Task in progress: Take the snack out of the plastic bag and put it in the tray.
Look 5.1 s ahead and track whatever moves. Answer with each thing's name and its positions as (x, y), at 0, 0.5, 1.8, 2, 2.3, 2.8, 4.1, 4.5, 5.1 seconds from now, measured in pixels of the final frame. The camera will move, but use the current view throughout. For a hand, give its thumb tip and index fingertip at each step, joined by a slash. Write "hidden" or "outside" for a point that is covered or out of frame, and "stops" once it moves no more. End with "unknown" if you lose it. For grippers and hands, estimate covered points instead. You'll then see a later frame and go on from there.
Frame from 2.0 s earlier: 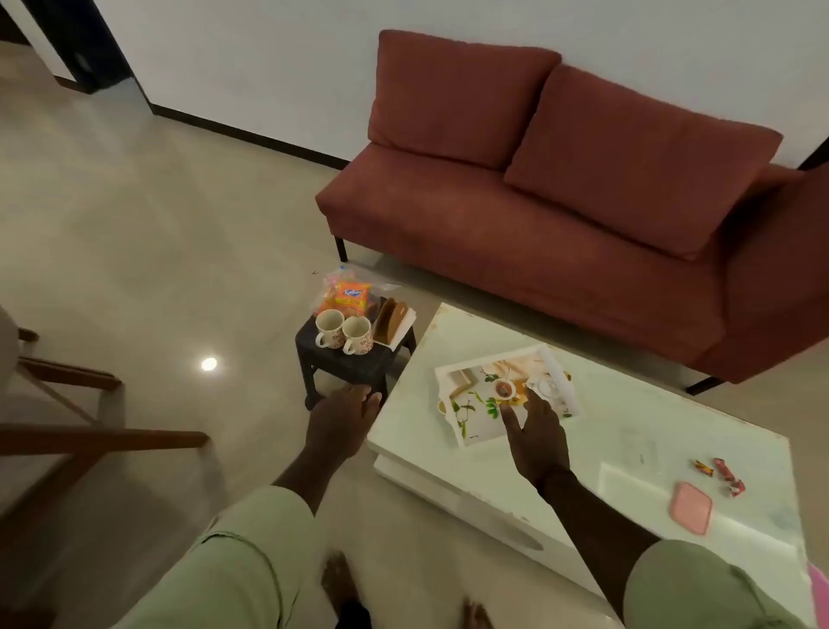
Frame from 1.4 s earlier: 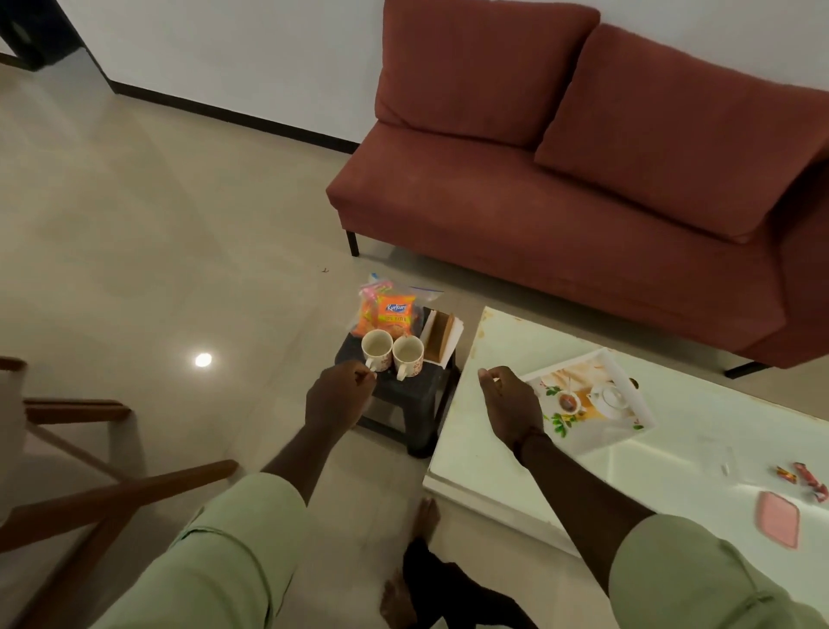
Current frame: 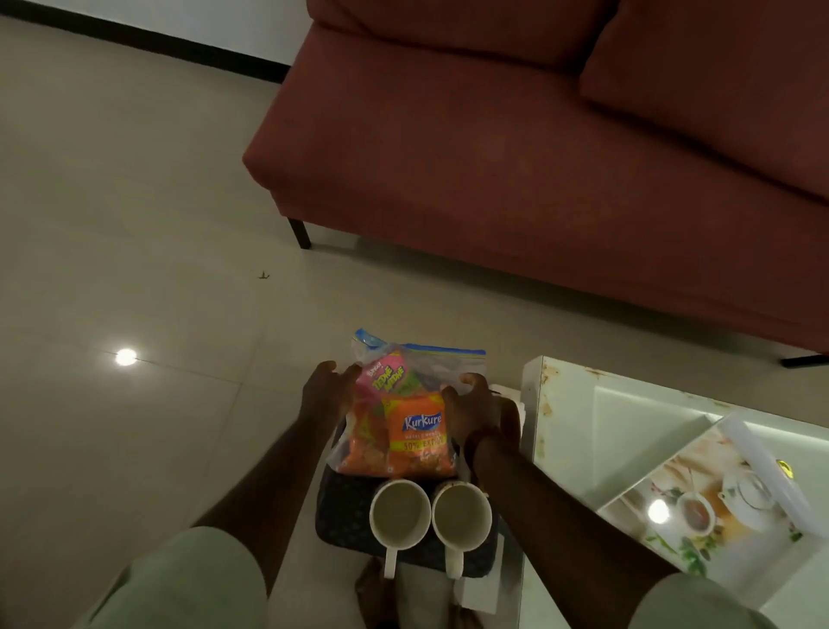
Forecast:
clear zip bag with blue seal: (404, 405) (403, 402) outside hidden hidden hidden outside outside outside
pink and green snack packet: (386, 376) (385, 376) outside hidden hidden hidden hidden hidden outside
orange Kurkure snack packet: (420, 434) (418, 433) hidden hidden hidden hidden hidden hidden outside
left hand: (357, 365)/(336, 368) (356, 358)/(358, 379) outside unknown
right hand: (446, 383)/(457, 377) (450, 387)/(452, 375) outside outside unknown

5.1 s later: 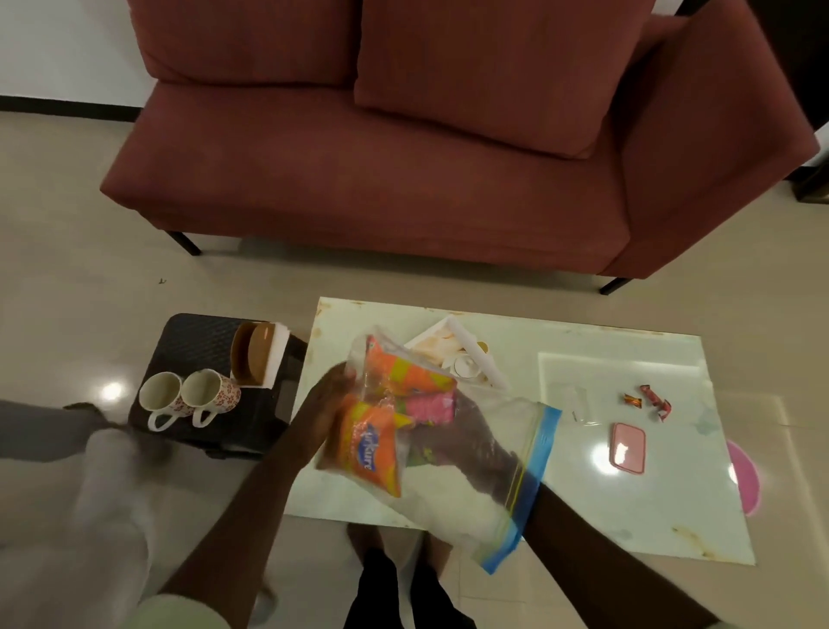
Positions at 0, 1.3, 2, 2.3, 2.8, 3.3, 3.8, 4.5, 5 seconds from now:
clear zip bag with blue seal: (440, 454) (328, 434) (380, 442) (418, 457) (495, 480) (653, 520) (757, 519) (762, 482) (725, 469)
pink and green snack packet: (427, 410) (467, 400) (460, 400) stops
orange Kurkure snack packet: (367, 446) (428, 383) (413, 373) stops
orange Kurkure snack packet: (404, 374) (467, 369) (458, 370) stops
left hand: (359, 372)/(371, 371) (276, 410)/(278, 409) (303, 400)/(320, 397) (414, 430)/(408, 418) (511, 482)/(509, 461) (705, 504)/(730, 513) outside/(825, 517) outside unknown
right hand: (408, 432)/(414, 389) (447, 389)/(452, 377) (446, 419)/(445, 390) (424, 467)/(428, 414) (508, 507)/(516, 491) (703, 575)/(725, 504) outside (804, 503)/(811, 491) unknown

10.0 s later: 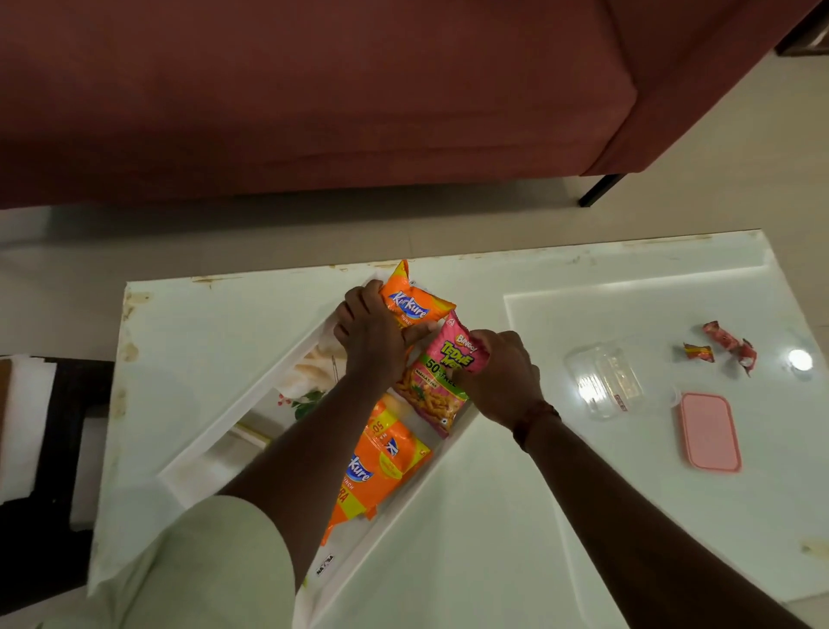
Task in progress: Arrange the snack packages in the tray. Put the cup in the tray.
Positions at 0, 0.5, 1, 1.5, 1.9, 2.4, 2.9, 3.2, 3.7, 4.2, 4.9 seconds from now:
pink and green snack packet: (443, 372) (462, 355) stops
orange Kurkure snack packet: (356, 476) (356, 476) (349, 470) (299, 397) (359, 322) (385, 329) stops
orange Kurkure snack packet: (396, 446) (396, 446) (365, 410) (408, 421) (433, 435) (404, 414) (424, 398) (432, 394) stops
left hand: (438, 315)/(376, 286) (326, 407)/(312, 374) (361, 531)/(306, 434) (328, 454)/(261, 369) (370, 361)/(316, 306) (393, 361)/(344, 308) (381, 412)/(356, 351) (387, 414)/(359, 356) (356, 439)/(332, 374) outside outside
right hand: (448, 372)/(464, 338) (422, 448)/(417, 432) (394, 443)/(408, 437) (430, 415)/(426, 406) (445, 386)/(426, 378) (422, 373)/(415, 365) (406, 476)/(375, 445) (430, 459)/(395, 435) (411, 490)/(387, 452) (261, 593)/(267, 536) outside

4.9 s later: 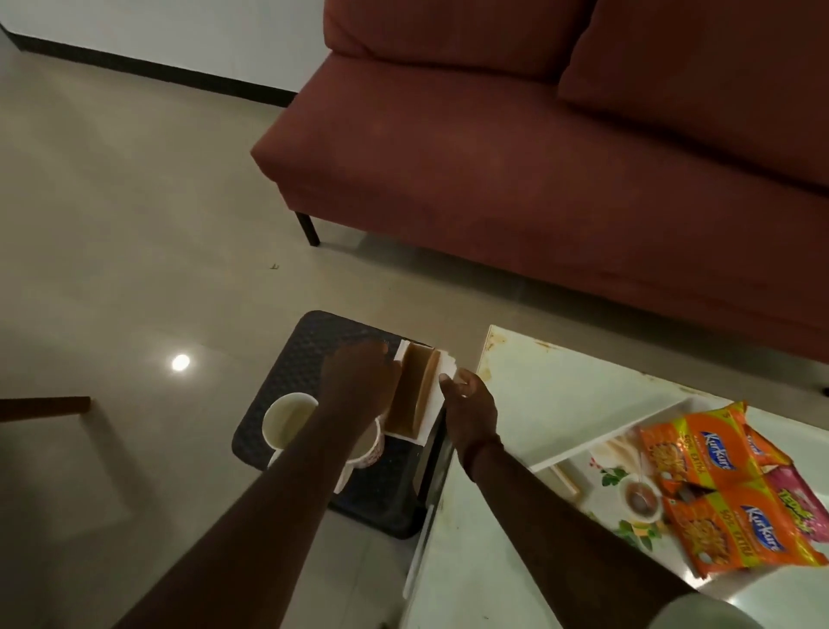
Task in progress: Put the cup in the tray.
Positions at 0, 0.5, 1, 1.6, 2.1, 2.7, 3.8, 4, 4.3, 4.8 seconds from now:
white mug with red flowers: (290, 423) (290, 423) (290, 423) (287, 426) (356, 448) (591, 469) (659, 473) stops
white mug with red flowers: (363, 444) (363, 444) (363, 444) (345, 430) (444, 479) (630, 548) (679, 554) (677, 552) (694, 552) (698, 553)
left hand: (391, 356)/(384, 365) (402, 358)/(384, 367) (289, 491)/(268, 402) (311, 465)/(283, 398) (371, 508)/(352, 418) (608, 525)/(610, 444) (670, 512)/(681, 447) (669, 512)/(681, 446) (647, 501)/(649, 423) (430, 399)/(409, 360)
right hand: (446, 372)/(454, 368) (447, 376)/(451, 374) (299, 487)/(371, 436) (312, 441)/(366, 404) (427, 490)/(482, 452) (619, 546)/(691, 536) (668, 537)/(737, 549) (660, 536)/(734, 551) (660, 533)/(763, 552) (505, 451)/(577, 421)

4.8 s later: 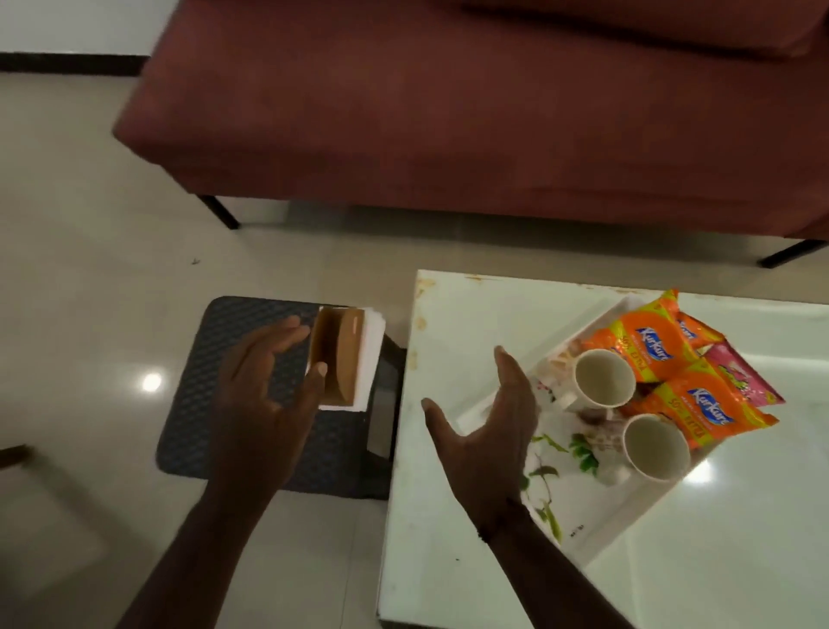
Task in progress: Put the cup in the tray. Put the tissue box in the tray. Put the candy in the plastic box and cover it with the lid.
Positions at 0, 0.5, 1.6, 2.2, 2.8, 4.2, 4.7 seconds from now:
brown wooden tissue holder: (335, 354) (336, 345) (398, 365) (534, 455) (538, 475) (526, 451) (526, 451)
stack of white tissues: (369, 359) (371, 343) (458, 400) (651, 526) (664, 555) (533, 445) (552, 468)
left hand: (321, 365)/(290, 327) (356, 367)/(309, 344) (398, 391)/(382, 383) (514, 460)/(539, 426) (511, 460)/(555, 449) (522, 521)/(516, 479) (492, 481)/(471, 466)
right hand: (427, 399)/(497, 350) (369, 356)/(368, 356) (465, 406)/(472, 397) (640, 548)/(642, 567) (658, 578)/(653, 594) (554, 476)/(549, 457) (767, 502)/(776, 482)

